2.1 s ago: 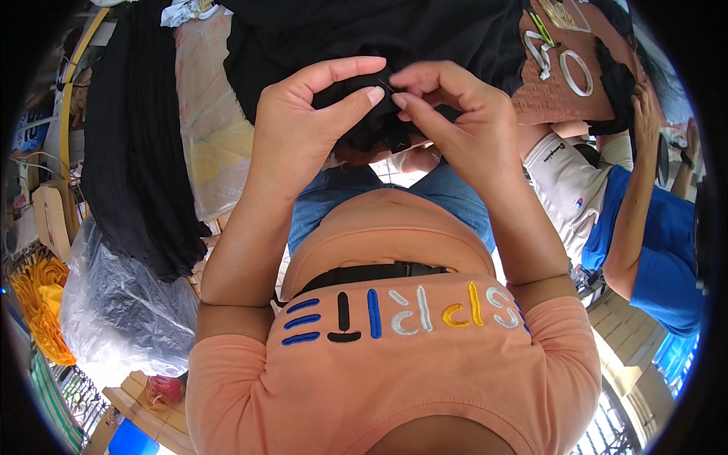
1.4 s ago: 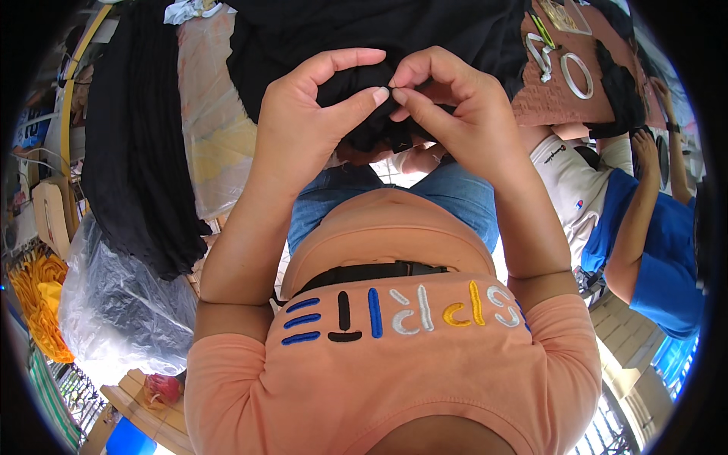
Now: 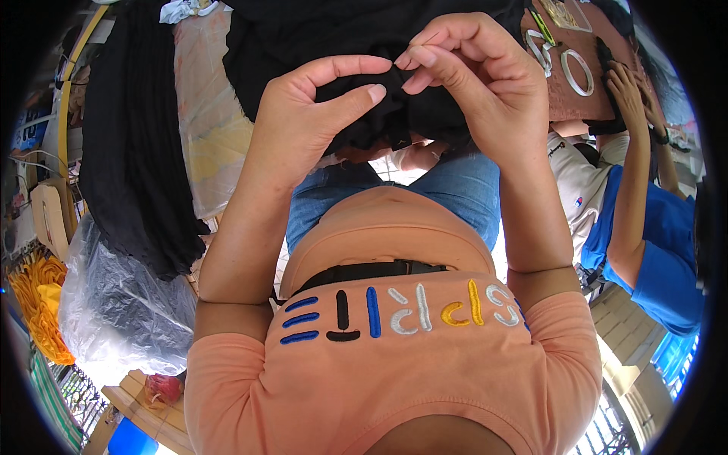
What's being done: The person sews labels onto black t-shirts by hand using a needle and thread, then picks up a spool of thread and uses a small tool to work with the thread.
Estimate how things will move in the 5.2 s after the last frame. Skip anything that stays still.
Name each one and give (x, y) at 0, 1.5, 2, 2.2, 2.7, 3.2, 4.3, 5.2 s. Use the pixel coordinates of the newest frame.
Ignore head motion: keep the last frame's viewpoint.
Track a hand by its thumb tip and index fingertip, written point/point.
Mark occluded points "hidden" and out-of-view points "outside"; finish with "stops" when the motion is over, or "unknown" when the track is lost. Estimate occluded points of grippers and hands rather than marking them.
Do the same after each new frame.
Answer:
sewing needle: (395, 64) hidden (394, 73) (406, 73) (399, 79) hidden (390, 98) hidden
right hand: (423, 56)/(418, 42) (411, 85)/(404, 73) (416, 76)/(414, 60) (428, 65)/(418, 54) (437, 74)/(415, 63) unknown

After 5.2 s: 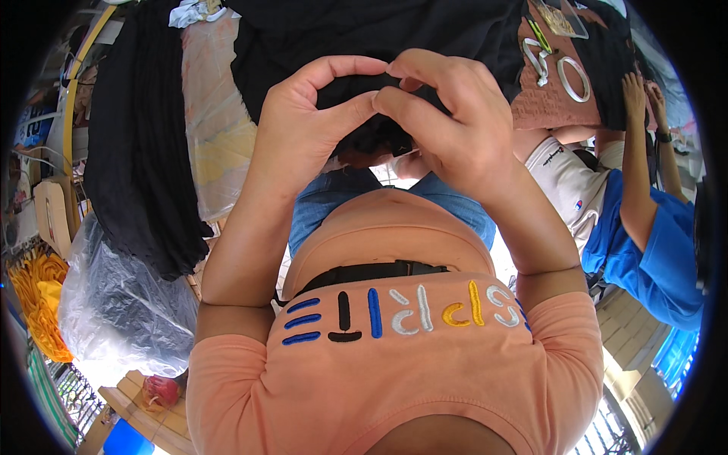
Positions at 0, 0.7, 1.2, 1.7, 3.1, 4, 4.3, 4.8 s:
black t-shirt with a yellow and black label: (373, 34) (377, 27) (378, 26) (375, 32) (378, 33) (382, 29) (394, 14) outside
sewing needle: hidden (422, 68) (407, 84) (397, 87) hidden (424, 89) (418, 72) (379, 30)
yellow-green thread snips: (538, 35) (538, 35) (538, 35) (538, 35) (538, 35) (538, 35) (538, 35) (559, 12)
left hand: (384, 95)/(379, 69) (389, 83)/(381, 57) (388, 90)/(382, 60) (384, 97)/(378, 67) (389, 96)/(392, 72) (406, 107)/(406, 97) (398, 88)/(390, 84) (360, 27)/(361, 27)
right hand: (394, 128)/(392, 100) (432, 84)/(422, 69) (430, 99)/(417, 82) (427, 107)/(412, 89) (422, 83)/(422, 73) (437, 53)/(440, 48) (495, 7)/(492, 4) (546, 26)/(548, 18)

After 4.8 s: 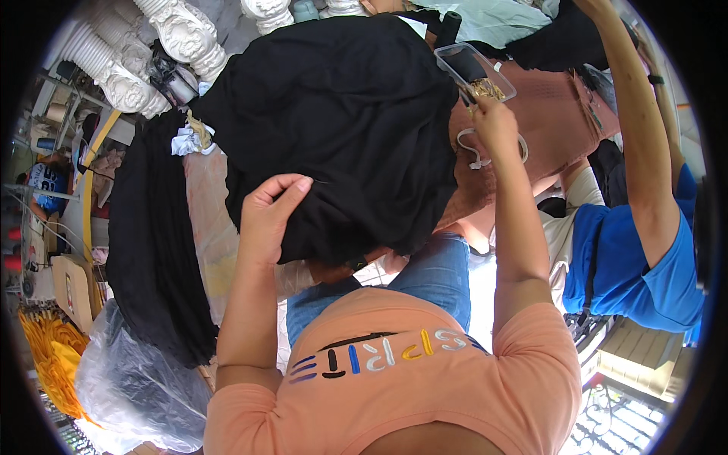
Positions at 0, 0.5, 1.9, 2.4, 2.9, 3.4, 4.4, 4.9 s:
sewing needle: (321, 182) (335, 196) hidden (386, 186) (383, 195) (391, 193) (387, 194) (385, 207)
yellow-green thread snips: (469, 100) (378, 184) hidden (468, 134) stops
left hand: (306, 185)/(308, 181) (316, 197)/(324, 193) (320, 195)/(316, 189) (369, 210)/(367, 201) (369, 206)/(371, 196) (374, 229)/(373, 222) (382, 262)/(379, 264) (377, 220)/(372, 212)
right hand: (474, 106)/(475, 96) (366, 207)/(361, 192) (417, 140)/(431, 108) (395, 190)/(389, 182) (391, 196)/(388, 193) (397, 198)/(396, 193) (395, 196)/(395, 193) (393, 211)/(393, 205)

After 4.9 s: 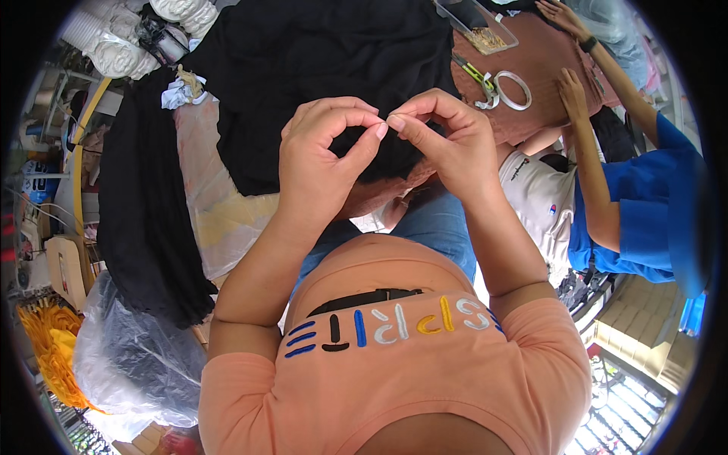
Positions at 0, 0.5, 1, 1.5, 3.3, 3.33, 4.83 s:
black t-shirt with a yellow and black label: (330, 71) (330, 71) (330, 71) (330, 71) (290, 116) (287, 115) (311, 106)
left hand: (379, 134)/(373, 125) (295, 173)/(295, 164) (289, 179)/(283, 166) (283, 174)/(275, 160) (342, 356)/(414, 239) (318, 250)/(360, 164) (281, 177)/(283, 161)
right hand: (395, 124)/(396, 119) (467, 40)/(467, 41) (488, 12)/(483, 11) (475, 6)/(475, 2) (330, 85)/(333, 82) (328, 82)/(330, 80) outside

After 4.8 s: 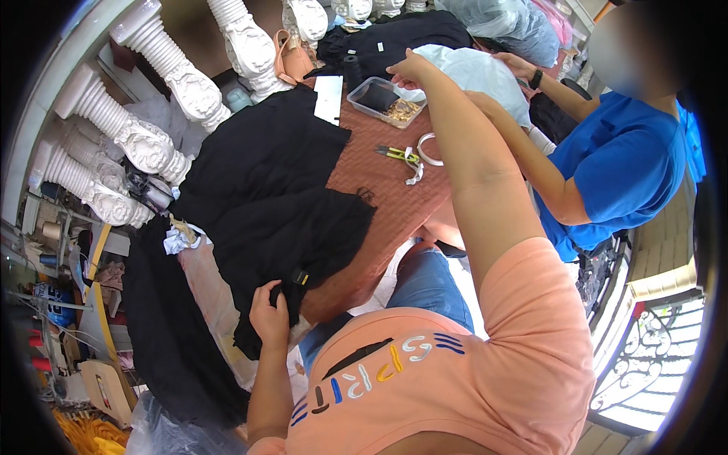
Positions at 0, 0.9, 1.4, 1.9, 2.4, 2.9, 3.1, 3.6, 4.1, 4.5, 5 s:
black t-shirt with a yellow and black label: (284, 233) (262, 265) (256, 271) (264, 276) (282, 322) (318, 278) (323, 279) (329, 287) (324, 290) (316, 282) (318, 284)
left hand: (280, 296)/(277, 284) (195, 301)/(186, 283) (178, 331)/(162, 317) (211, 356)/(197, 352) (152, 325)/(145, 302) (245, 247)/(240, 237) (305, 231)/(291, 218) (327, 237)/(329, 235) (322, 255)/(325, 252) (305, 246)/(307, 245) (299, 239)/(296, 242)
right hand: (386, 72)/(408, 57) (311, 177)/(295, 178) (304, 253)/(295, 247) (330, 217)/(306, 207) (367, 211)/(351, 202) (336, 206)/(340, 200) (342, 203)/(345, 195) (347, 230)/(349, 216) (332, 245)/(326, 235) (323, 227)/(325, 223) (323, 224)/(324, 219)

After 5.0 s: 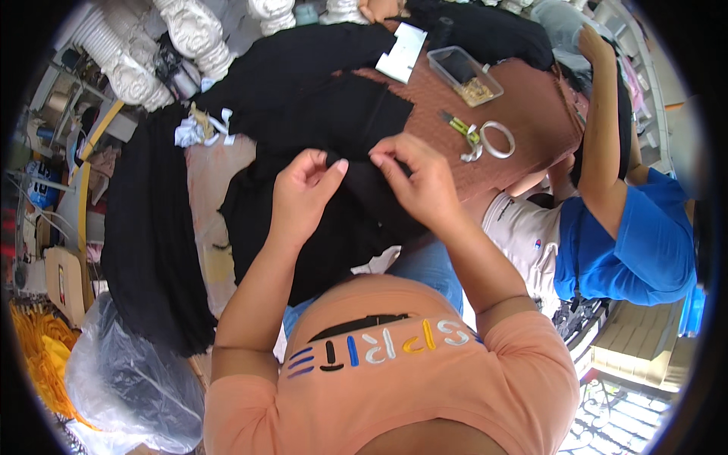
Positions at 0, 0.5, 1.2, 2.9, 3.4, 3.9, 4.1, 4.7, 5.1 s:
black t-shirt with a yellow and black label: (341, 222) (341, 228) (324, 214) hidden hidden (269, 209) (303, 213) (312, 195) (312, 206)
left hand: (344, 165)/(338, 167) (349, 183)/(347, 178) (237, 155)/(235, 144) unknown
right hand: (380, 159)/(382, 154) (382, 167)/(386, 159) (408, 129)/(412, 124) unknown

